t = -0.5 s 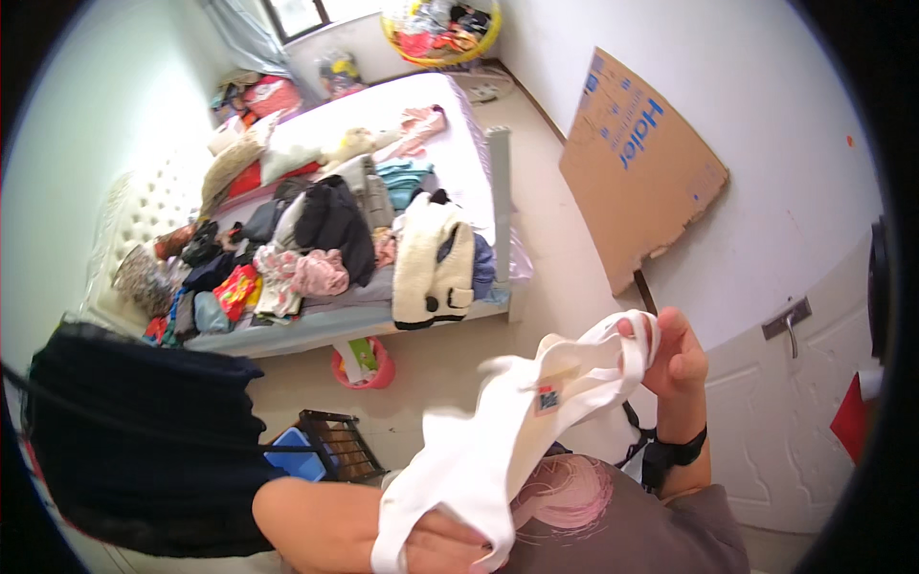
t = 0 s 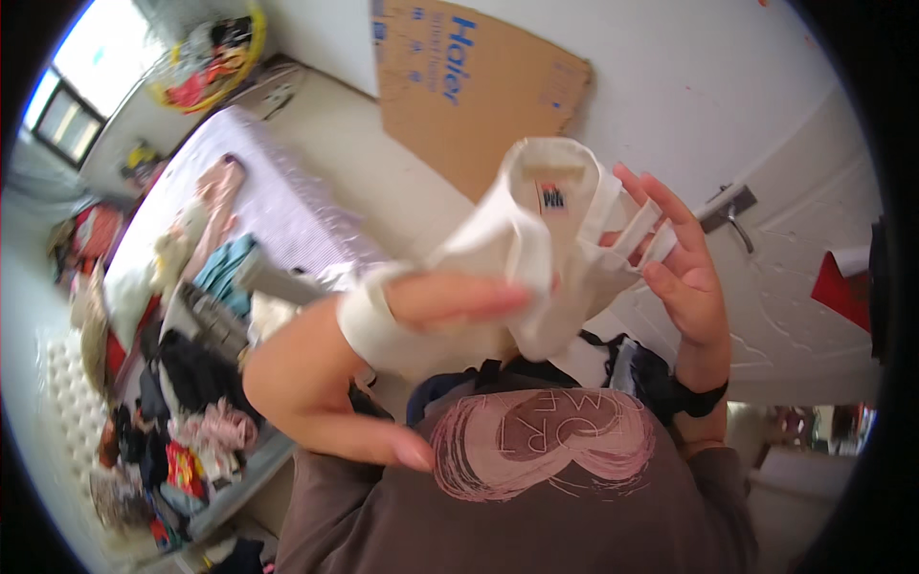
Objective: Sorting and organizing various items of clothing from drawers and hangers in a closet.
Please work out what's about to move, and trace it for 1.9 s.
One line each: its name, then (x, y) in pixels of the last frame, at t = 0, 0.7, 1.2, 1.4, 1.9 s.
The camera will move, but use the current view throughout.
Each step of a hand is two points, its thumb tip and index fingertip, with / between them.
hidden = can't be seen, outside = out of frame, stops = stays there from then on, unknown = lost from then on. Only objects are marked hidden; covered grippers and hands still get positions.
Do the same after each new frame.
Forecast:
white strappy top: (514, 265) (422, 23) (293, 33) (279, 23) (248, 11)
left hand: (429, 465)/(494, 291) (303, 60)/(359, 40) (233, 81)/(254, 63) (225, 53)/(248, 39) (216, 40)/(221, 31)
right hand: (654, 265)/(648, 176) (565, 29)/(532, 11) outside outside outside

